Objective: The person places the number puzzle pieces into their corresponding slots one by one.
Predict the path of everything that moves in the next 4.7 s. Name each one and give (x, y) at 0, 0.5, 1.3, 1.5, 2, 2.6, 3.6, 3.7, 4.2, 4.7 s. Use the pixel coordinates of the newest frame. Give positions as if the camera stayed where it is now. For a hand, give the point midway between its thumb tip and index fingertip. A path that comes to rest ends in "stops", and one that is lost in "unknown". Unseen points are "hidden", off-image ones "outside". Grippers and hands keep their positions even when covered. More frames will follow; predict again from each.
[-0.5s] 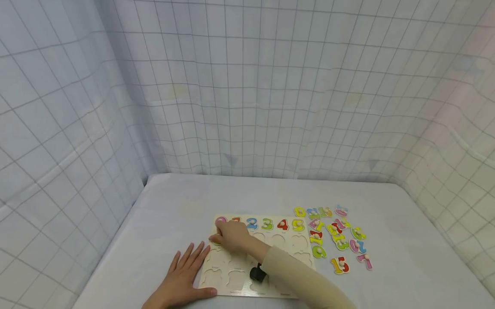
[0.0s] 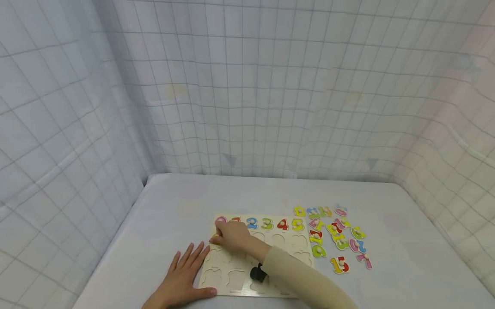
pink number 7 puzzle piece: (364, 260) (364, 260) (364, 260) (364, 260) (364, 260) (364, 259) (365, 263) (364, 262) (304, 239) (249, 236)
right hand: (208, 237) (209, 238) (249, 225) (272, 223) (340, 245) (360, 260) (357, 260) (354, 258) (298, 237) (244, 234)

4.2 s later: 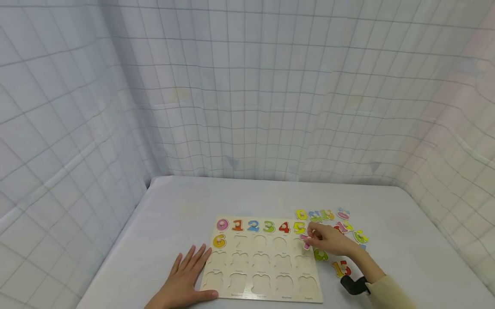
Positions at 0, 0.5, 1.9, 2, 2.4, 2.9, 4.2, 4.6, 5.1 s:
pink number 7 puzzle piece: (306, 242) (251, 238) (240, 241) stops
yellow number 8 puzzle piece: (302, 215) (302, 215) (302, 215) (302, 215) (302, 215) (301, 214) (268, 231) (260, 241) (259, 241)
right hand: (300, 240) (246, 236) (235, 240) (236, 240) (261, 216) (291, 211) (260, 230) (252, 240) (251, 243)

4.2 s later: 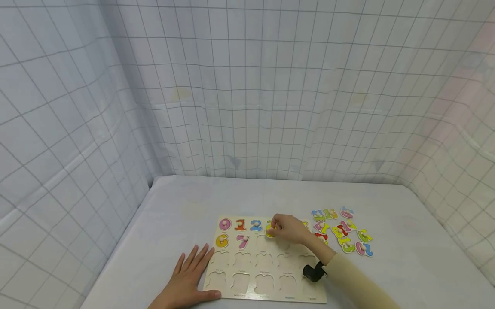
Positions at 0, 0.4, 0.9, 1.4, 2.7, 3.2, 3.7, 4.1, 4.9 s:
yellow number 8 puzzle piece: (271, 231) (263, 242) stops
green number 9 puzzle piece: (324, 254) (324, 254) (324, 254) (324, 254) (324, 254) (323, 254) (325, 251) (293, 236) (281, 242)
right hand: (263, 231) (255, 241) (254, 243) (255, 243) (321, 231) (315, 253) (316, 251) (286, 238) (273, 243)

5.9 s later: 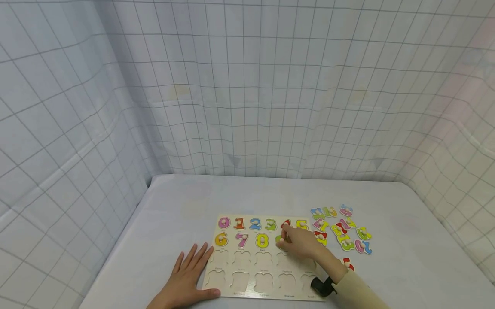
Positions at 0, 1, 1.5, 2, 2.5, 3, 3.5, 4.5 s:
blue and pink number 10 puzzle piece: (346, 210) (346, 210) (345, 211) (327, 212) (305, 241) stops
right hand: (272, 242) (341, 206) (339, 214) (314, 214) (297, 240) (295, 243) (294, 243) (319, 218)

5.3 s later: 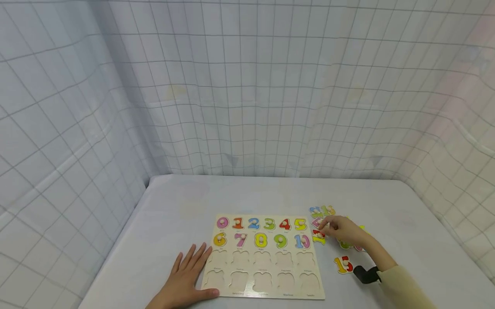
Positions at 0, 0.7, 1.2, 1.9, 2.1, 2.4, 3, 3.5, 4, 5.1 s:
yellow and red number 11 puzzle piece: (319, 236) (320, 233) (271, 246) (220, 256) stops
right hand: (313, 231) (312, 233) (263, 245) (213, 256) (211, 257) (210, 258) (210, 259) (221, 255) (285, 211) (306, 212)

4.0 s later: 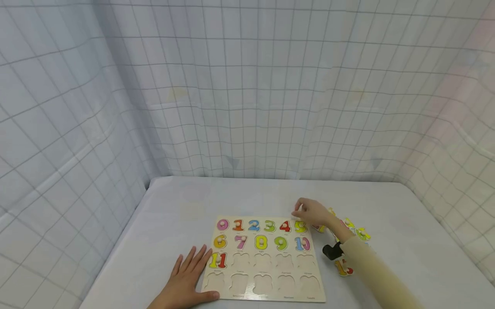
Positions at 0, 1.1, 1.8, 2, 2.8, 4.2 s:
green and blue number 12 puzzle piece: hidden (317, 213) (291, 225) (275, 236) (238, 259) (239, 260)
right hand: (285, 213) (306, 214) (283, 222) (267, 232) (230, 261) (236, 262)

